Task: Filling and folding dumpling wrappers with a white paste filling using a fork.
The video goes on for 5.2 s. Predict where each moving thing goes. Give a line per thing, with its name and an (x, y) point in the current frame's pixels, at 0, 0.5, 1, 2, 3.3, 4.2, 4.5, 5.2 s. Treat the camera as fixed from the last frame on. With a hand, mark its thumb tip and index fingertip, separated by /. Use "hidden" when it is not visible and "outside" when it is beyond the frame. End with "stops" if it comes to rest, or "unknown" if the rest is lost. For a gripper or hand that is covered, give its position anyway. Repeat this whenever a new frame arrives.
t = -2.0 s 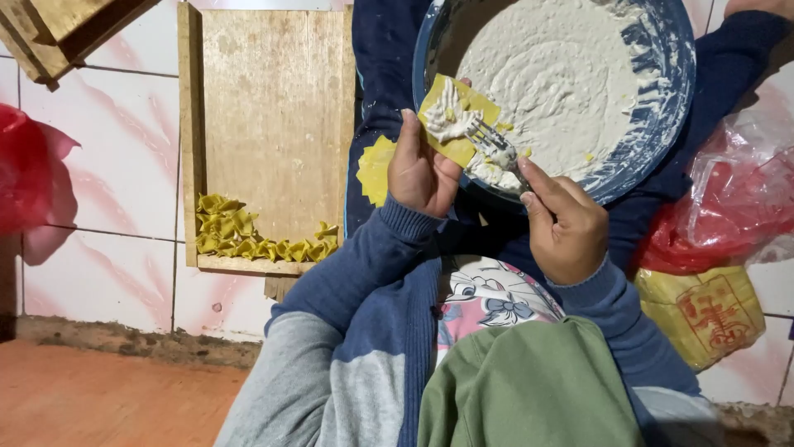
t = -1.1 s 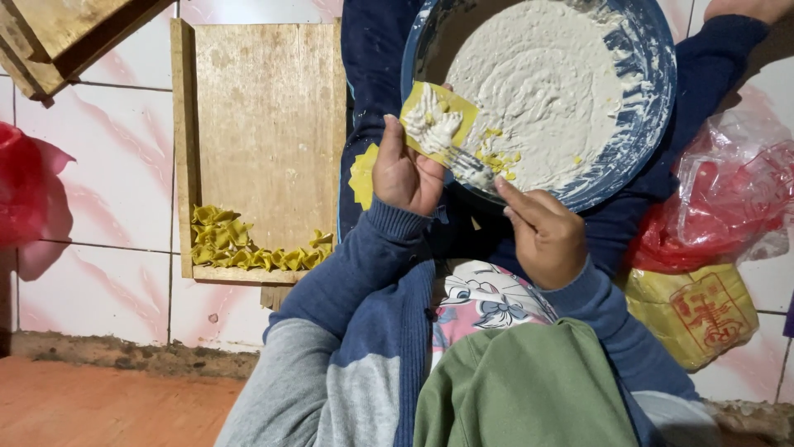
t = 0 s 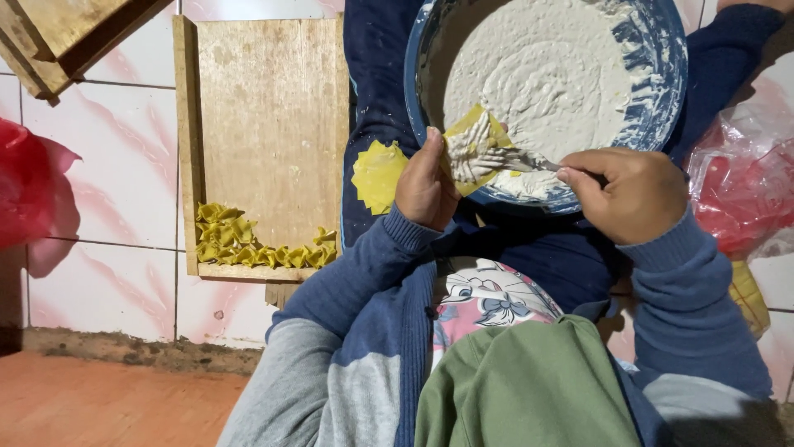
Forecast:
metal fork: (543, 164) (543, 157) (577, 144) (543, 142) (571, 146) (512, 161) (519, 167) (531, 168)
yellow dumpling wrapper: (475, 149) (474, 151) (468, 151) (480, 178) (440, 150) (446, 155) (443, 153) (455, 160)
left hand: (429, 132)/(472, 129) (435, 136)/(472, 137) (421, 132)/(457, 130) (453, 152)/(478, 165) (392, 132)/(425, 133) (401, 134)/(428, 131) (402, 129)/(432, 132) (416, 145)/(455, 129)
right hand: (573, 171)/(568, 161) (574, 157)/(567, 153) (606, 147)/(606, 142) (583, 133)/(574, 129) (592, 151)/(589, 156) (536, 168)/(524, 163) (546, 172)/(532, 169) (559, 178)/(551, 166)

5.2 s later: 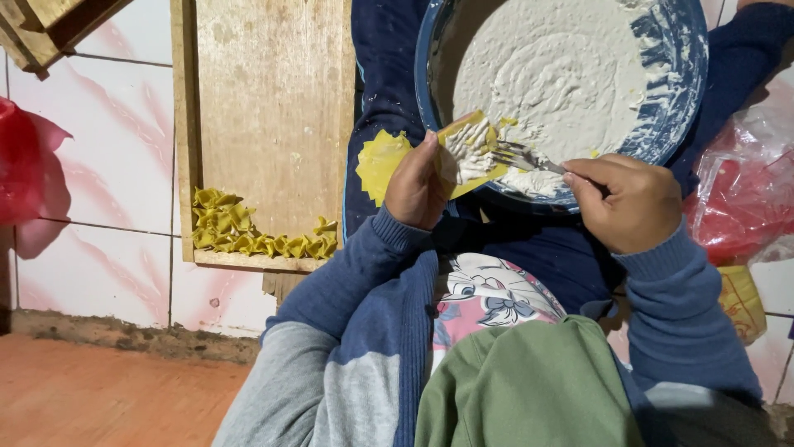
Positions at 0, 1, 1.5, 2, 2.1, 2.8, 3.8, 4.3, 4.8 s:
metal fork: (550, 165) (550, 169) (585, 152) (545, 184) (540, 187) (516, 195) (543, 186) (526, 190) (514, 202)
yellow dumpling wrapper: (470, 154) (469, 152) (467, 148) (491, 166) (492, 168) (496, 174) (501, 167) (498, 167) (494, 176)
left hand: (430, 136)/(472, 121) (427, 136)/(463, 133) (416, 130)/(449, 127) (445, 137)/(482, 137) (460, 130)/(509, 130) (474, 139)/(518, 156) (491, 161)/(501, 145) (493, 166)/(492, 154) (491, 175)/(495, 160)
right hand: (578, 177)/(571, 164) (579, 178)/(576, 166) (598, 169)/(597, 164) (519, 173)/(521, 170) (525, 186)/(516, 172) (507, 172)/(505, 172) (526, 179)/(517, 162) (507, 174)/(505, 167) (500, 172)/(502, 177)

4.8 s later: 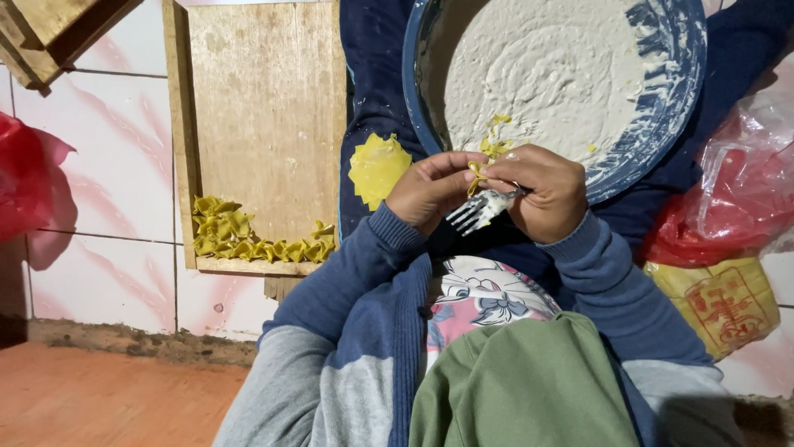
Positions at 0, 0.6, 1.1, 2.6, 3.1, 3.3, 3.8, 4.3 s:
metal fork: (499, 201) (565, 149) (539, 143) (528, 151) (516, 162) (512, 164) (543, 142) (536, 147)
yellow dumpling wrapper: (479, 175) (487, 160) (485, 165) (493, 158) (491, 166) (480, 166) (450, 154) (440, 151)
left hand: (478, 174)/(482, 159) (461, 169)/(476, 145) (467, 173)/(479, 151) (486, 180)/(489, 139) (487, 182)/(487, 142) (479, 180)/(477, 149) (455, 159)/(449, 142) (446, 154)/(437, 146)
right hand: (484, 171)/(485, 177) (529, 166)/(532, 151) (507, 166)/(515, 162) (498, 171)/(507, 148) (506, 166)/(503, 157) (496, 167)/(491, 149) (519, 160)/(515, 145) (514, 162)/(510, 151)

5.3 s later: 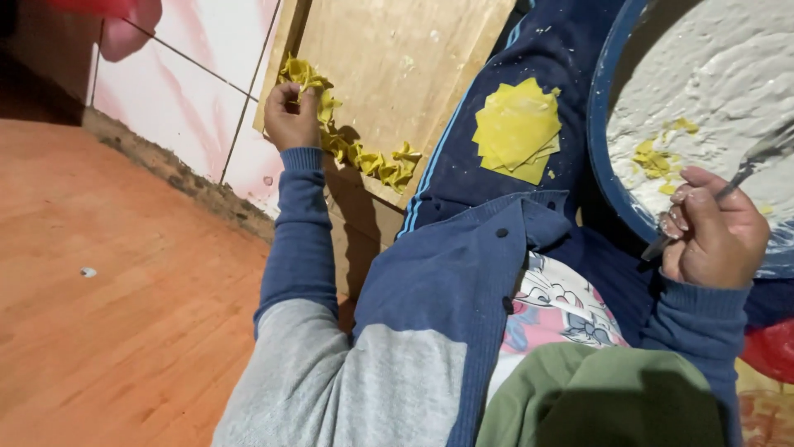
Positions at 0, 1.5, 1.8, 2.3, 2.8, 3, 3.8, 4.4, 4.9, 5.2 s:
metal fork: (732, 184) (742, 181) (756, 197) (713, 208) (717, 220) (704, 212) (701, 226) (690, 222) (677, 204) (678, 195)
yellow dumpling wrapper: (516, 123) (516, 123) (516, 123) (530, 133) (521, 114) (551, 128) stops
left hand: (309, 93)/(302, 91) (491, 144)/(499, 134) (537, 165)/(542, 158) (547, 143)/(551, 141) (510, 81)/(540, 78) (564, 100)/(579, 91) (562, 102)/(591, 85) (570, 111)/(595, 92) (562, 107)/(582, 92) (558, 107)/(579, 95)
right hand: (697, 190)/(694, 173) (701, 191)/(702, 173) (755, 223)/(753, 197) (728, 222)/(720, 202) (751, 225)/(729, 209) (723, 227)/(712, 236) (721, 237)/(717, 225) (710, 232)/(705, 218) (691, 208)/(680, 200) (690, 205)/(686, 195)

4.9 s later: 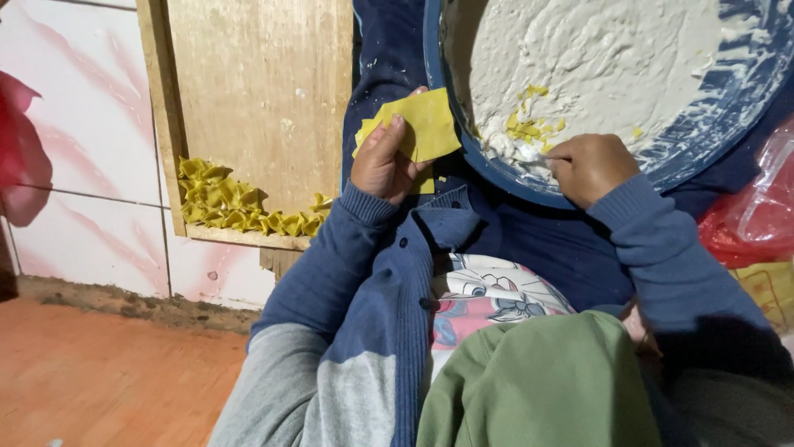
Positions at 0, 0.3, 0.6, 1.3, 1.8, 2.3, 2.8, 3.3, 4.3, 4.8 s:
metal fork: (546, 158) (544, 150) (532, 157) (521, 145) (516, 148) (505, 163) (530, 156) (548, 144) (521, 151) (518, 150)
yellow dumpling wrapper: (421, 127) (420, 128) (421, 126) (419, 125) (446, 121) (459, 130) (459, 139) (464, 162) (447, 114) (455, 123)
left hand: (400, 117)/(416, 98) (400, 118)/(416, 100) (400, 118)/(417, 99) (393, 114)/(415, 102) (413, 112)/(436, 103) (415, 120)/(437, 109) (421, 121)/(464, 114) (432, 132)/(460, 143) (403, 110)/(432, 106) (409, 110)/(438, 105)
right hand: (557, 158)/(548, 153) (555, 155)/(551, 148) (540, 159)/(535, 153) (525, 149)/(519, 144) (529, 160)/(522, 149) (514, 167)/(508, 161) (571, 163)/(552, 152) (585, 138)/(572, 131) (532, 157)/(528, 150) (529, 158)/(527, 153)

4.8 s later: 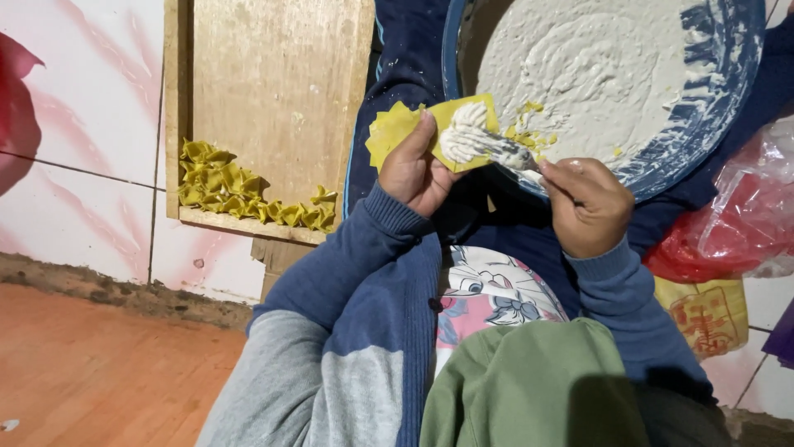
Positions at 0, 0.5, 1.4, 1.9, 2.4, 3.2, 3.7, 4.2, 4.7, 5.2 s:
metal fork: (531, 161) (550, 128) (592, 119) (582, 176) (576, 177) (499, 163) (527, 162) (539, 156) (554, 149) (564, 147)
yellow dumpling wrapper: (463, 132) (478, 129) (452, 123) (434, 109) (445, 115) (449, 115) (450, 116) (444, 112) (480, 134) (493, 146)
left hand: (427, 114)/(454, 112) (435, 119)/(462, 109) (418, 129)/(445, 110) (397, 123)/(425, 101) (406, 125)/(432, 105) (409, 117)/(439, 100) (405, 118)/(437, 103) (396, 112)/(429, 97) (437, 125)/(474, 124) (464, 144)/(494, 139)
right hand: (540, 169)/(540, 164) (514, 149)/(518, 137) (613, 136)/(600, 114) (601, 183)/(594, 186) (595, 189)/(586, 177) (519, 180)/(505, 166) (548, 172)/(534, 157) (559, 172)/(549, 160) (608, 167)/(585, 151) (614, 138)/(596, 141)

